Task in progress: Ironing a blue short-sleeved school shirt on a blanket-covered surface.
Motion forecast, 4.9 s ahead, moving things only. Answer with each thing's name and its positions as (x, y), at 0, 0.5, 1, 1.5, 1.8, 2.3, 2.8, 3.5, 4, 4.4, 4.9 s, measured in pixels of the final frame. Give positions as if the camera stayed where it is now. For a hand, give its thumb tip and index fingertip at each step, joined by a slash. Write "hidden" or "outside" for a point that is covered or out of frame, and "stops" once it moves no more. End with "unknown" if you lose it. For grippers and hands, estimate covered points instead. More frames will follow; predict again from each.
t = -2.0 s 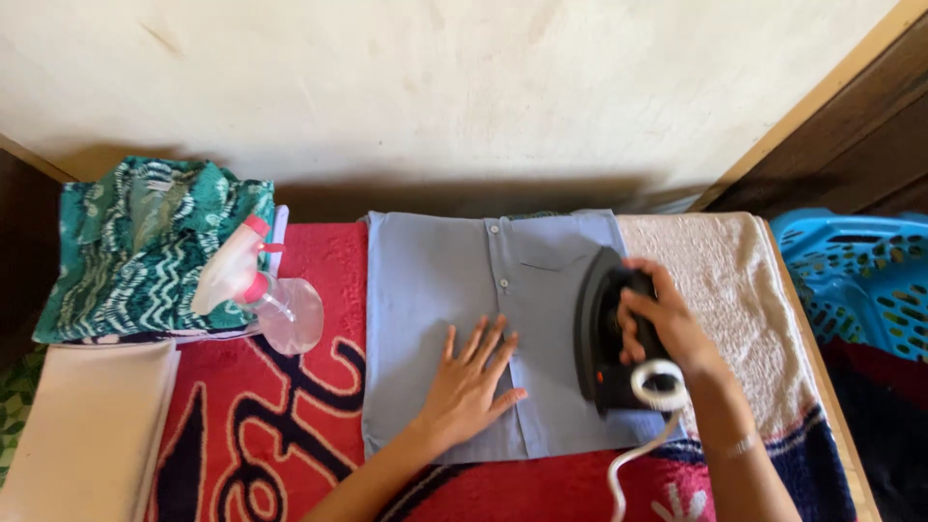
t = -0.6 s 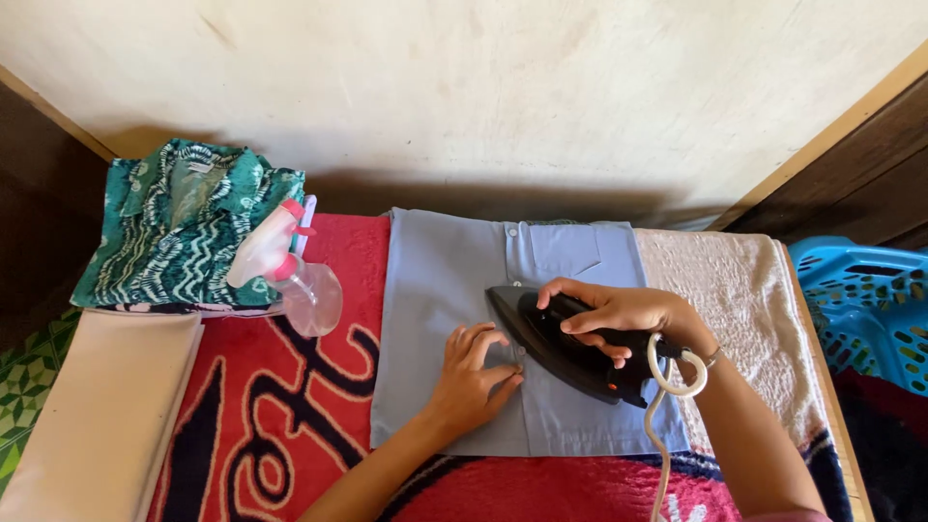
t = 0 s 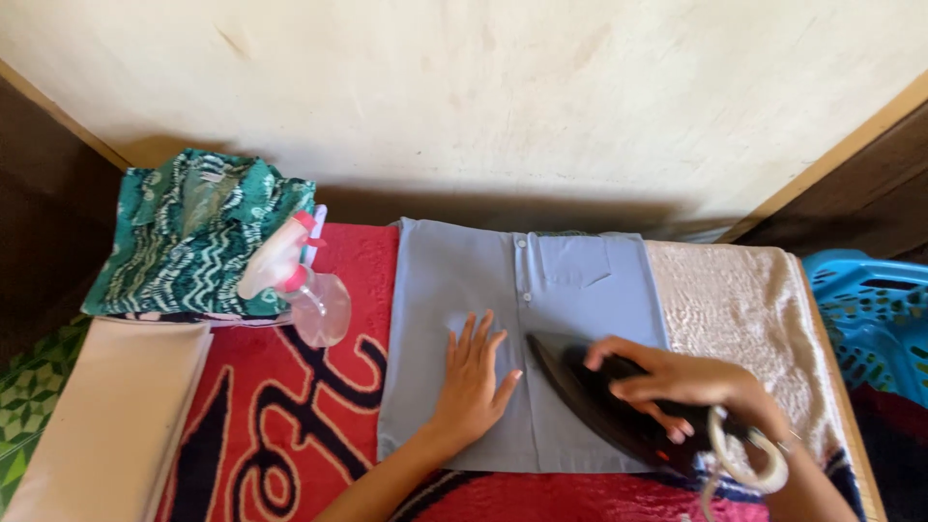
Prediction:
black electric iron: (624, 407) (635, 404) (590, 319) (611, 419) (583, 414) (485, 398) (489, 270) (485, 303) (493, 408) (481, 303) (469, 328)
left hand: (517, 373)/(502, 334) (542, 406)/(518, 340) (542, 408)/(530, 348) (506, 379)/(492, 334) (412, 316)/(400, 290) (410, 317)/(411, 302) (411, 319)/(410, 307) (410, 320)/(407, 308) (412, 321)/(413, 315) (407, 326)/(411, 311) (399, 325)/(400, 305)
right hand: (616, 387)/(596, 366) (625, 385)/(605, 358) (581, 289)/(570, 267) (600, 393)/(586, 358) (592, 395)/(574, 350) (482, 374)/(479, 329) (480, 225)/(483, 197) (475, 266)/(479, 241) (485, 389)/(487, 354) (475, 259)/(479, 234) (457, 291)/(459, 265)

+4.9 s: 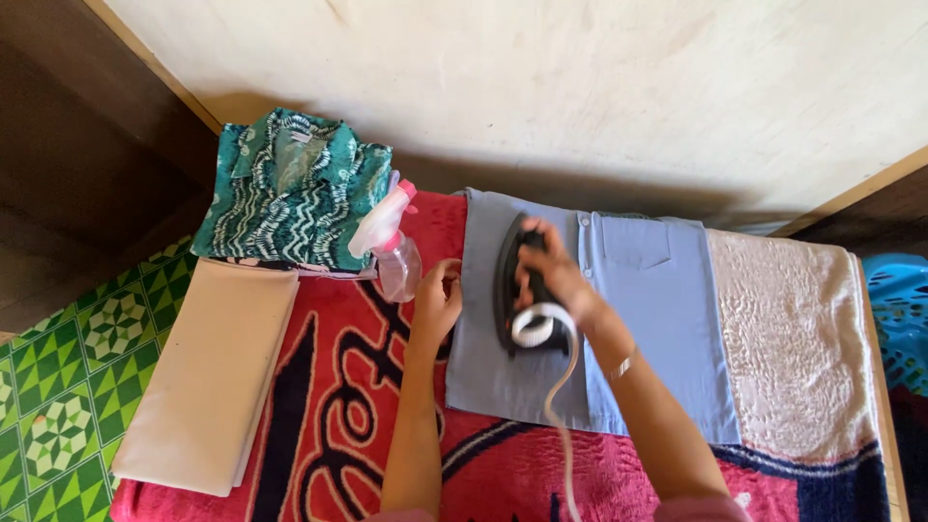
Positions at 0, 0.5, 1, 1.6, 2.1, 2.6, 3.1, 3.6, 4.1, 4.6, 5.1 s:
black electric iron: (529, 287) (508, 358) (505, 219) (488, 374) (535, 242) (542, 281) (546, 355) (543, 365) (543, 359) (542, 358) (544, 325)
left hand: (456, 280)/(458, 262) (458, 266)/(457, 259) (471, 292)/(460, 270) (455, 265)/(464, 262) (465, 262)/(463, 256) (462, 263)/(463, 260) (467, 271)/(467, 262) (492, 282)/(488, 269) (494, 284)/(474, 256) (494, 283)/(473, 256) (474, 272)/(466, 254)
right hand: (523, 251)/(525, 228) (503, 338)/(500, 307) (499, 175)/(502, 154) (481, 363)/(483, 333) (534, 203)/(539, 176) (536, 251)/(539, 228) (539, 332)/(543, 305) (530, 353)/(545, 317) (531, 350)/(542, 307) (531, 349)/(540, 305) (529, 304)/(539, 266)

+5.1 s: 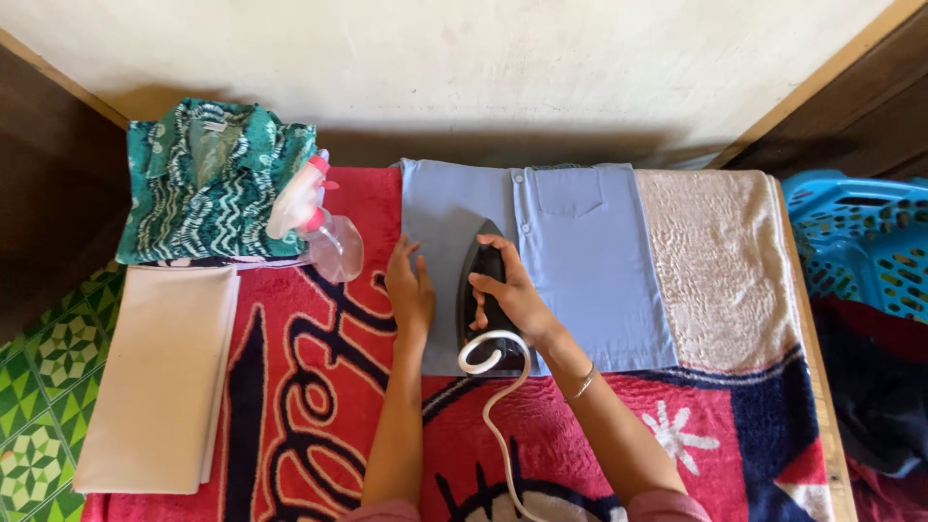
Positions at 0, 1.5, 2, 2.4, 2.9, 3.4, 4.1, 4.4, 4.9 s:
black electric iron: (490, 297) (576, 261) (668, 301) (784, 212) (788, 229) (781, 206) (789, 215) (795, 225) (806, 215)
left hand: (420, 256)/(411, 240) (430, 263)/(419, 251) (430, 269)/(416, 255) (430, 272)/(412, 255) (424, 272)/(401, 255) (419, 280)/(410, 280) (419, 279)/(409, 278) (420, 280)/(409, 281) (425, 284)/(410, 296)
right hand: (472, 279)/(478, 241) (568, 240)/(567, 204) (663, 275)/(684, 250) (797, 244)/(815, 227) (772, 264)/(803, 255) (774, 247)/(840, 246) (779, 254)/(807, 243) (793, 250)/(814, 248) (658, 286)/(680, 270)

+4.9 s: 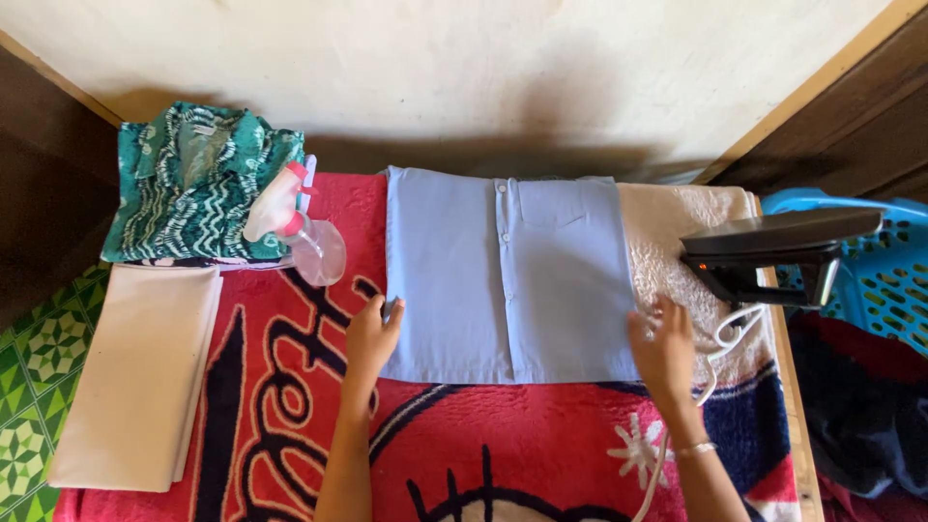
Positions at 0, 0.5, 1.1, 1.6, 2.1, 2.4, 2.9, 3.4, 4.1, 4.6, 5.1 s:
blue short-sleeved school shirt: (509, 278) (515, 247) (539, 295) (508, 335) (503, 345) (503, 345) (501, 324) (501, 302) (500, 305) (497, 299) (492, 297)
left hand: (400, 302)/(386, 313) (394, 207)/(402, 204) (331, 301)/(344, 290) (376, 424)/(379, 434) (367, 429)/(346, 447) (447, 258)/(440, 266) (487, 169)/(477, 172) (473, 195)/(470, 182) (448, 200)/(448, 187) (434, 208)/(430, 174) (444, 204)/(440, 182)
right hand: (634, 314)/(657, 299) (648, 210)/(622, 209) (770, 309)/(732, 299) (643, 438)/(643, 453) (637, 456)/(660, 473) (589, 250)/(593, 261) (502, 174)/(515, 182) (534, 203)/(537, 196) (553, 213)/(546, 207) (557, 206)/(550, 186) (532, 209)/(531, 181)

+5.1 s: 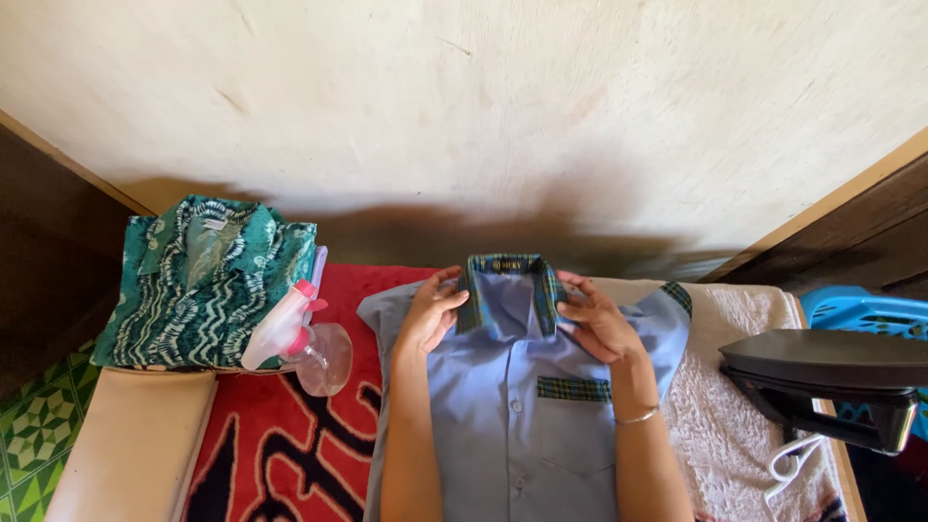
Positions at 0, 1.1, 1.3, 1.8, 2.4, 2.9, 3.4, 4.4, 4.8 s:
black electric iron: (824, 380) (824, 380) (824, 380) (824, 380) (824, 380) (824, 380) (824, 380) (919, 426) (873, 433)
blue short-sleeved school shirt: (516, 403) (529, 406) (535, 413) (508, 402) (530, 408) (522, 409) (523, 409) (517, 403) (531, 411)
left hand: (465, 296)/(461, 269) (417, 282)/(411, 274) (503, 287)/(495, 279) (659, 326)/(644, 295) (642, 327)/(654, 321) (656, 333)/(674, 333) (652, 310)/(648, 301) (709, 324)/(709, 307) (718, 336)/(718, 310)
right hand: (560, 307)/(557, 275) (661, 296)/(677, 271) (663, 317)/(664, 302) (664, 380)/(660, 360) (653, 359)/(661, 327) (614, 367)/(628, 367) (696, 398)/(703, 401) (925, 453)/outside (892, 444)/(919, 451)

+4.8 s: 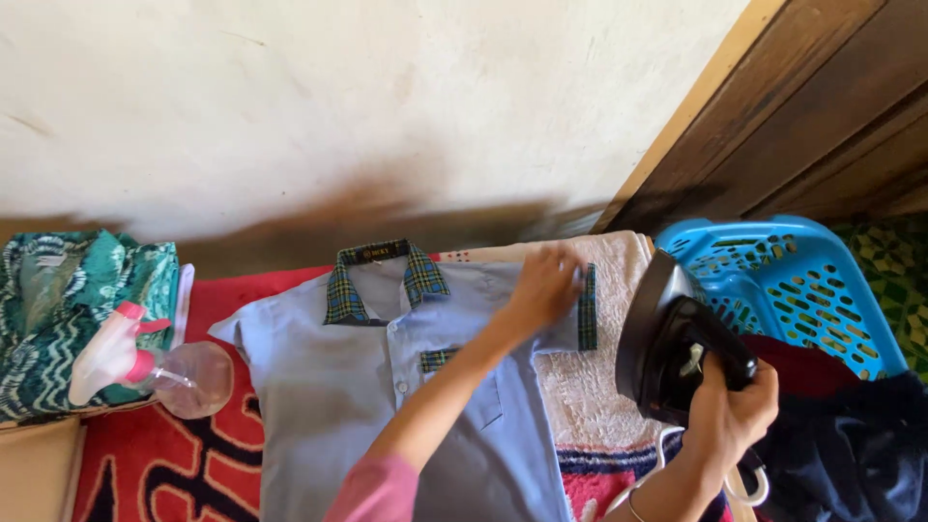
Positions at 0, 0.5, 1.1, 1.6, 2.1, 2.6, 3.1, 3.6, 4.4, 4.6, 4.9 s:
black electric iron: (679, 348) (702, 366) (565, 352) (565, 330) (569, 306) (567, 305) (563, 297) (575, 283) (595, 310) (560, 339) (550, 335)
left hand: (581, 288)/(576, 264) (585, 361)/(577, 350) (510, 268)/(501, 252) (504, 263)/(494, 259) (521, 326)/(510, 300) (530, 337)/(503, 295) (536, 337)/(502, 289) (541, 351)/(504, 290) (515, 315)/(499, 289) (507, 312)/(499, 287) (505, 310)/(496, 284)
right hand: (713, 353)/(733, 354) (739, 373)/(775, 382) (584, 330)/(582, 294) (579, 295)/(584, 264) (582, 259)/(584, 239) (566, 265)/(566, 236) (567, 270)/(565, 236) (582, 254)/(581, 224) (609, 288)/(606, 248) (571, 316)/(564, 278) (564, 322)/(550, 286)

